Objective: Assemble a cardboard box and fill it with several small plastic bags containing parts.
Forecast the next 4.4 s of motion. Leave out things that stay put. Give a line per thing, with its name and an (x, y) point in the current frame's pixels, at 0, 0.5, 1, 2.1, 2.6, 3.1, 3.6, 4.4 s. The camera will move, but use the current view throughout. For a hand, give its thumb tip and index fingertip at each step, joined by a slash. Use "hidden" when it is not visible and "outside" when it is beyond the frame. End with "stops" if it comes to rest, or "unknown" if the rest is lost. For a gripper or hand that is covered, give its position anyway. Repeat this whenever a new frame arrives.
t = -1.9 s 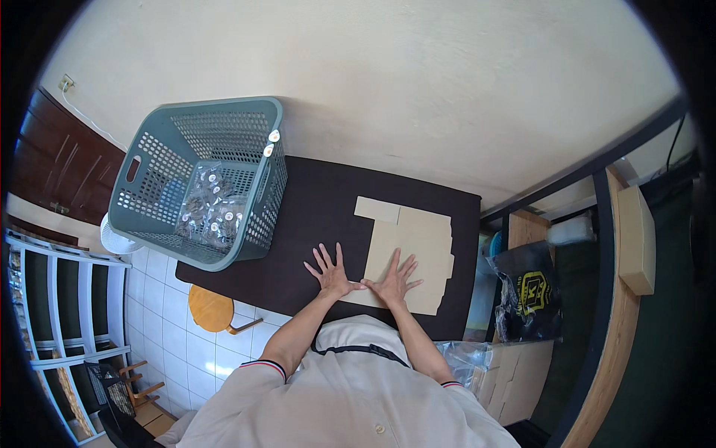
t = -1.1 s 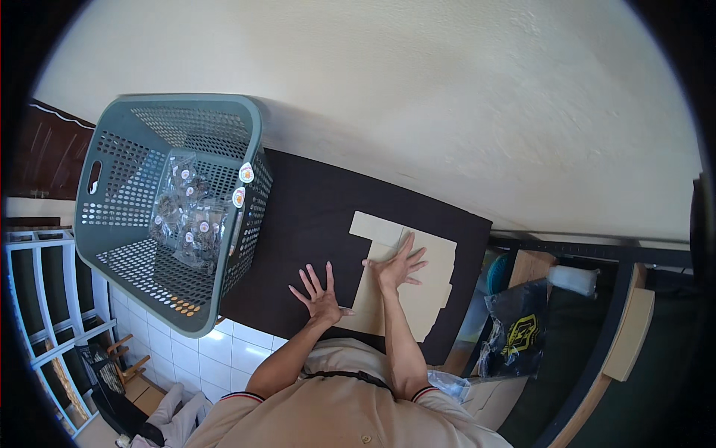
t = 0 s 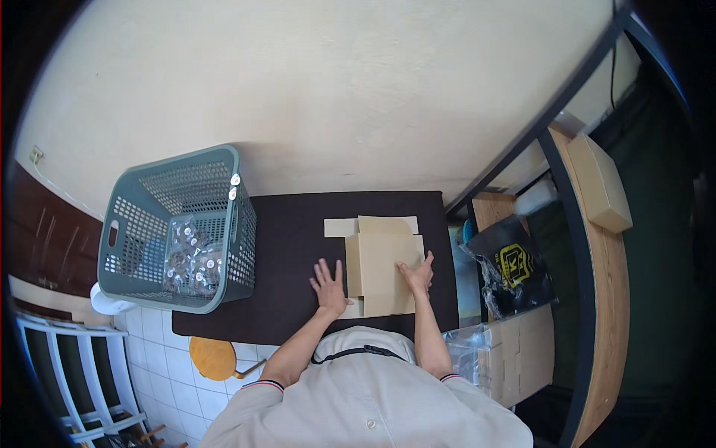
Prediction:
brown folding cardboard box: (380, 267) (376, 264) (371, 268) (373, 269) (372, 266) (365, 262) (366, 263) (374, 263)
left hand: (352, 302)/(330, 263) (349, 291)/(341, 257) (341, 312)/(339, 268) (353, 322)/(350, 271) (361, 305)/(350, 252) (336, 289)/(323, 270) (321, 283)/(318, 277) (355, 289)/(350, 258)
right hand: (398, 265)/(432, 252) (399, 261)/(409, 255) (381, 268)/(383, 269) (375, 269)/(385, 261) (359, 244)/(365, 206) (306, 245)/(303, 213) (301, 225)/(315, 210) (364, 240)/(361, 233)

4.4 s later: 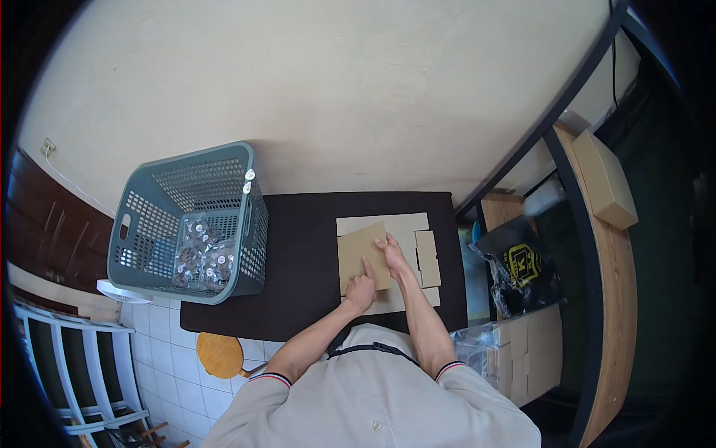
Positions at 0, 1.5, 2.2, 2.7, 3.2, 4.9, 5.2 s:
left hand: (366, 289)/(361, 258) (373, 298)/(367, 264) (374, 300)/(369, 273) (368, 299)/(363, 281) unknown
right hand: (375, 240)/(372, 234) (394, 265)/(403, 276) (358, 245)/(366, 251) (346, 241)/(356, 250) (385, 269)/(398, 261) (384, 295)/(396, 263) (381, 294)/(395, 262)

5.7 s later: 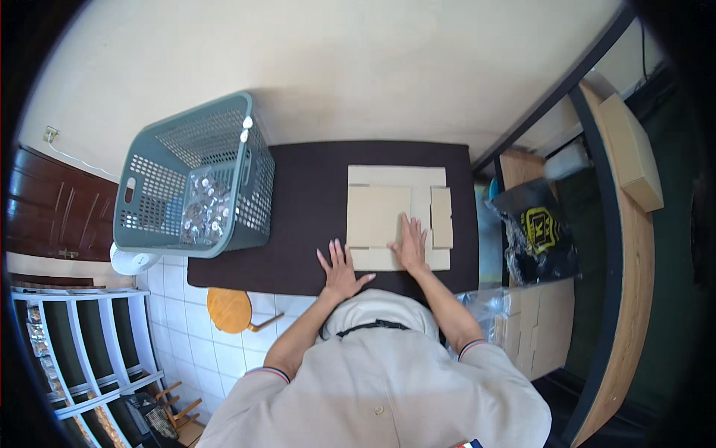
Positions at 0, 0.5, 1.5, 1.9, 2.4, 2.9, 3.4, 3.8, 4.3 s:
brown folding cardboard box: (397, 217) (386, 212) (375, 212) (383, 210) stops
left hand: (372, 275)/(343, 246) (370, 285)/(365, 271) (380, 251)/(380, 244) (383, 251)/(372, 245) (379, 243)/(371, 197) (375, 246)/(371, 200) (375, 248)/(374, 201) unknown
right hand: (391, 244)/(406, 214) (355, 248)/(355, 224) (437, 245)/(458, 224) (465, 246)/(474, 239) (426, 245)/(445, 213) (413, 253)/(435, 216) (384, 251)/(402, 208) (373, 248)/(391, 205) (389, 253)/(418, 213)

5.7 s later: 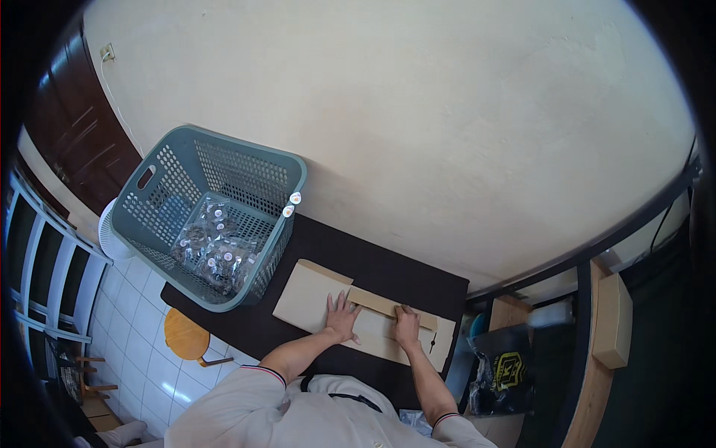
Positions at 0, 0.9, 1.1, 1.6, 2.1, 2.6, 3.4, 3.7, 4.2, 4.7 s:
left hand: (357, 343)/(362, 301) (355, 344)/(373, 312) (357, 345)/(372, 312) (361, 344)/(377, 314) (360, 340)/(375, 314) (353, 344)/(369, 312) (365, 331)/(371, 290) (355, 301)/(356, 289) (379, 290)/(378, 289) (357, 302)/(364, 298)
right hand: (397, 319)/(398, 307) (423, 316)/(434, 321) (421, 312)/(432, 316) (376, 300)/(387, 299) (366, 295)/(381, 298) (413, 307)/(424, 316) (418, 322)/(433, 310) (425, 322)/(430, 315) (411, 308)/(410, 303) (410, 319)/(422, 321)

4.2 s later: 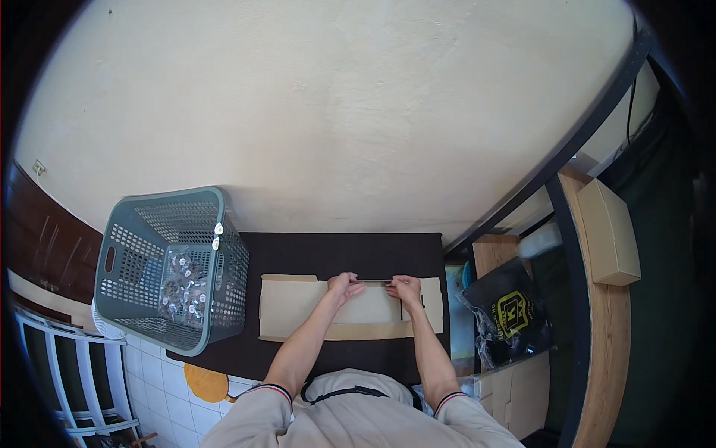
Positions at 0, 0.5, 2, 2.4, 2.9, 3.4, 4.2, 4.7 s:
left hand: (354, 275)/(355, 274) (338, 294)/(343, 287) (347, 329)/(359, 284) (340, 342)/(349, 291) (341, 342)/(350, 285) (344, 334)/(350, 291) (360, 344)/(357, 297) (368, 339)/(373, 283)
right hand: (394, 282)/(392, 277) (396, 293)/(410, 292) (396, 332)/(402, 313) (402, 340)/(391, 290) (405, 341)/(391, 290) (401, 338)/(405, 293) (387, 347)/(392, 303) (375, 340)/(377, 283)

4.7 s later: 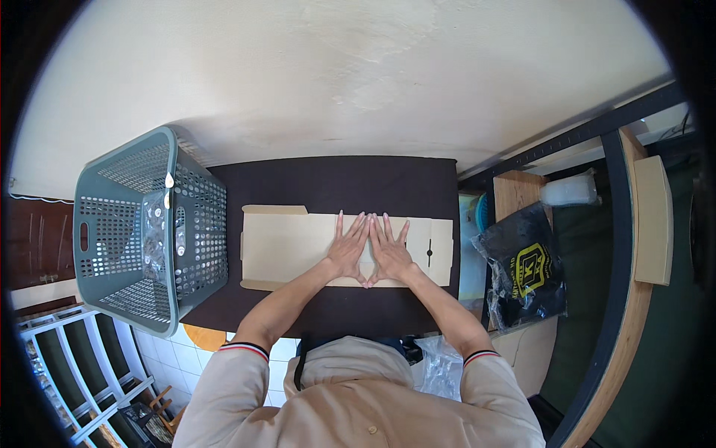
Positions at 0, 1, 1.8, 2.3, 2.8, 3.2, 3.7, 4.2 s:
brown folding cardboard box: (347, 249) (340, 243) (343, 233) (355, 131) (345, 233) (344, 224) (336, 221) (338, 214)
left hand: (364, 286)/(369, 220) (338, 281)/(304, 228) (375, 265)/(378, 270) (396, 224)/(397, 223) (320, 258)/(303, 245) (325, 303)/(309, 295) (327, 298)/(316, 283) (319, 265)/(302, 259)
right hand: (373, 286)/(374, 219) (406, 269)/(428, 216) (400, 208)/(399, 210) (538, 229)/(544, 208) (395, 260)/(406, 247) (389, 300)/(393, 295) (382, 284)/(382, 274) (376, 287)/(377, 268)

